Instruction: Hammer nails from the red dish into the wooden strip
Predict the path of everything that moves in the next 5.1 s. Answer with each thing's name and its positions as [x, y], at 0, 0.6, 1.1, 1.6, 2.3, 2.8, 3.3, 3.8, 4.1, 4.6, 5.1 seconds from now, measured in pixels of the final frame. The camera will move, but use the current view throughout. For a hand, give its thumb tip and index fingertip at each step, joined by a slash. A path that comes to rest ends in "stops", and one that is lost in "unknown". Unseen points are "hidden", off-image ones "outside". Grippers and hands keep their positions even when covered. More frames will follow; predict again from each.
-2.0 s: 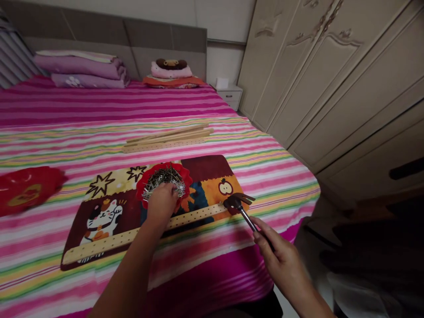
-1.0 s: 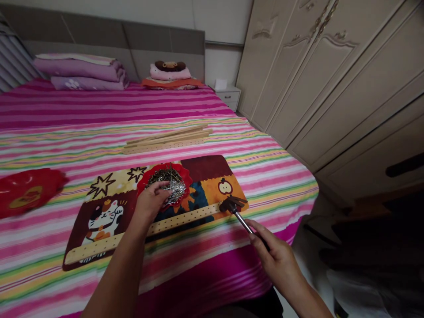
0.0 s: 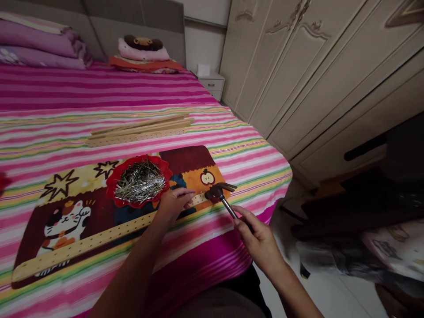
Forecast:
claw hammer: [228, 207] [226, 206] [214, 201] [221, 203] [219, 207] [218, 208] [223, 206] [223, 207] [222, 207] [221, 208] [210, 203]
small metal nail: hidden hidden hidden hidden [150, 187] [146, 188] [179, 198] [188, 195] [190, 194] [191, 195] [192, 198]
left hand: [195, 193]/[196, 193] [196, 195]/[197, 196] [196, 196]/[196, 201] [164, 189]/[168, 189] [149, 187]/[151, 188] [148, 189]/[147, 189] [181, 201]/[182, 196] [190, 196]/[190, 194] [191, 195]/[192, 193] [191, 196]/[192, 195] [192, 198]/[193, 202]
right hand: [237, 220]/[231, 207] [235, 219]/[228, 206] [226, 213]/[215, 198] [232, 217]/[225, 203] [229, 220]/[222, 206] [228, 222]/[222, 207] [233, 219]/[226, 206] [232, 220]/[226, 207] [232, 219]/[224, 207] [230, 220]/[224, 208] [222, 216]/[212, 200]

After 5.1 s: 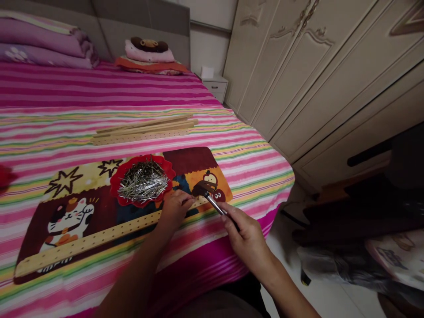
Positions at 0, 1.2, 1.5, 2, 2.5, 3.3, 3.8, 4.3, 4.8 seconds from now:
claw hammer: [214, 204] [216, 211] [216, 211] [216, 213] [217, 212] [222, 209] [221, 210] [219, 211] [209, 206]
small metal nail: hidden hidden [143, 183] [141, 187] [151, 190] [182, 198] [186, 198] [186, 198] [188, 202]
left hand: [194, 199]/[196, 203] [150, 189]/[152, 191] [147, 184]/[144, 183] [145, 187]/[138, 184] [151, 193]/[150, 189] [185, 200]/[182, 196] [187, 198]/[186, 199] [186, 199]/[187, 199] [187, 202]/[190, 204]
right hand: [225, 217]/[216, 201] [226, 226]/[220, 211] [226, 226]/[221, 211] [227, 227]/[221, 214] [227, 225]/[221, 212] [230, 224]/[225, 211] [231, 224]/[225, 211] [228, 225]/[222, 212] [220, 220]/[211, 205]

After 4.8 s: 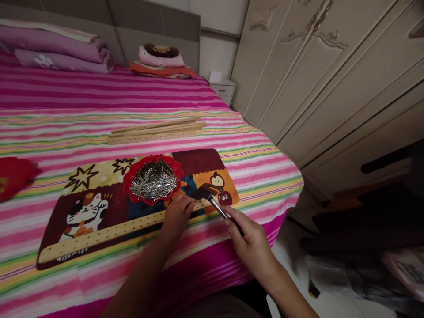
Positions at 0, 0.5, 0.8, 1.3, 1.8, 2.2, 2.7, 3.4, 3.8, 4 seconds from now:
claw hammer: [218, 207] [219, 208] [223, 211] [222, 212] [221, 214] [222, 214] stops
small metal nail: hidden hidden hidden hidden [158, 187] [159, 196] [163, 213] [186, 199] stops
left hand: [195, 202]/[198, 204] [189, 201]/[191, 198] [164, 189]/[167, 188] [164, 188]/[165, 191] [159, 188]/[160, 187] [157, 197]/[158, 197] [161, 215]/[160, 217] [188, 202]/[185, 200] [190, 201]/[188, 200] [190, 202]/[189, 201]
right hand: [228, 221]/[220, 205] [231, 224]/[224, 209] [233, 228]/[228, 213] [232, 229]/[227, 214] [231, 229]/[226, 215] [233, 230]/[227, 215] [232, 232]/[226, 217] [235, 230]/[229, 215] stops

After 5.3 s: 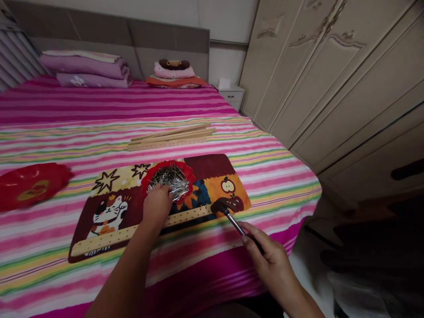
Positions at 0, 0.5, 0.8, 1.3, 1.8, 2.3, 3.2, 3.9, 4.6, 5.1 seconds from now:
claw hammer: [233, 221] [231, 224] [231, 223] [231, 225] [230, 226] [214, 214] [228, 221] [227, 224] stops
small metal nail: hidden [170, 187] [175, 194] [192, 207] [196, 207] [195, 208] hidden hidden hidden hidden
small metal nail: hidden hidden hidden hidden hidden hidden hidden [168, 196] [178, 211] [184, 206]
left hand: [170, 192]/[172, 191] [171, 189]/[171, 189] [174, 196]/[176, 193] [193, 209]/[193, 207] [197, 208]/[197, 206] [195, 209]/[193, 212] [171, 189]/[175, 185] [167, 197]/[166, 198] [176, 214]/[174, 217] [179, 209]/[180, 212]
right hand: [245, 238]/[238, 223] [244, 239]/[236, 224] [243, 239]/[235, 225] [243, 240]/[235, 225] [241, 240]/[233, 226] [226, 228]/[216, 213] [239, 236]/[233, 222] [238, 238]/[231, 225] stops

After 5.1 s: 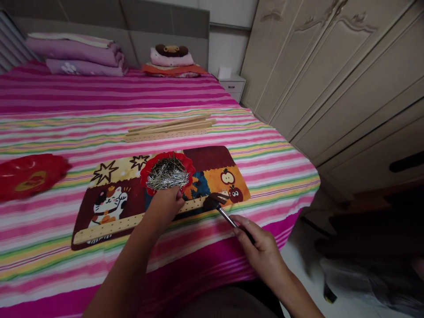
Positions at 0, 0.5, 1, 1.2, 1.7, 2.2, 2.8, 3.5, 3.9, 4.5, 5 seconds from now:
claw hammer: [226, 216] [220, 216] [207, 208] [205, 206] [221, 207] [223, 213] [220, 216] [221, 219] [220, 219] [220, 220] [209, 215]
small metal nail: hidden hidden hidden hidden hidden hidden hidden [172, 183] [169, 197] [177, 201] [180, 204]
left hand: [178, 200]/[180, 203] [187, 201]/[186, 202] [187, 203]/[187, 205] [187, 203]/[187, 205] [174, 192]/[176, 192] [174, 189]/[175, 191] [173, 188]/[174, 190] [171, 184]/[172, 188] [172, 198]/[170, 195] [180, 202]/[176, 202] [179, 206]/[179, 207]
right hand: [237, 229]/[230, 217] [231, 230]/[223, 217] [219, 221]/[210, 209] [217, 217]/[206, 204] [232, 222]/[225, 209] [233, 226]/[227, 213] [231, 228]/[224, 217] [232, 233]/[225, 221] [231, 232]/[224, 221] [230, 232]/[224, 220] [220, 228]/[212, 217]

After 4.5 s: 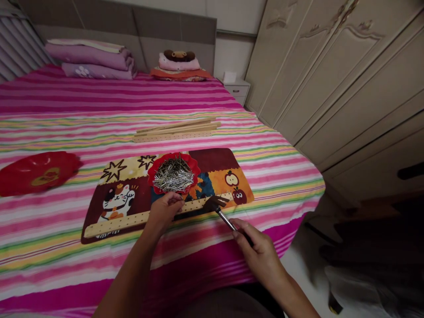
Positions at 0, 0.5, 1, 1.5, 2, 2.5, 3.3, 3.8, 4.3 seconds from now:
claw hammer: [225, 219] [214, 214] [205, 212] [227, 214] [225, 216] [225, 218] [224, 220] [221, 223] [220, 224]
small metal nail: hidden hidden hidden hidden [174, 179] [172, 187] [180, 210] stops
left hand: [186, 200]/[182, 201] [185, 205]/[184, 206] [185, 206]/[185, 207] [172, 181]/[174, 180] [173, 181]/[174, 183] [170, 187]/[174, 185] [177, 213]/[179, 211] stops
right hand: [235, 232]/[229, 220] [226, 226]/[217, 216] [217, 224]/[207, 213] [238, 227]/[232, 215] [237, 229]/[230, 218] [235, 230]/[229, 219] [235, 234]/[228, 222] [232, 237]/[225, 224] [231, 237]/[224, 225]

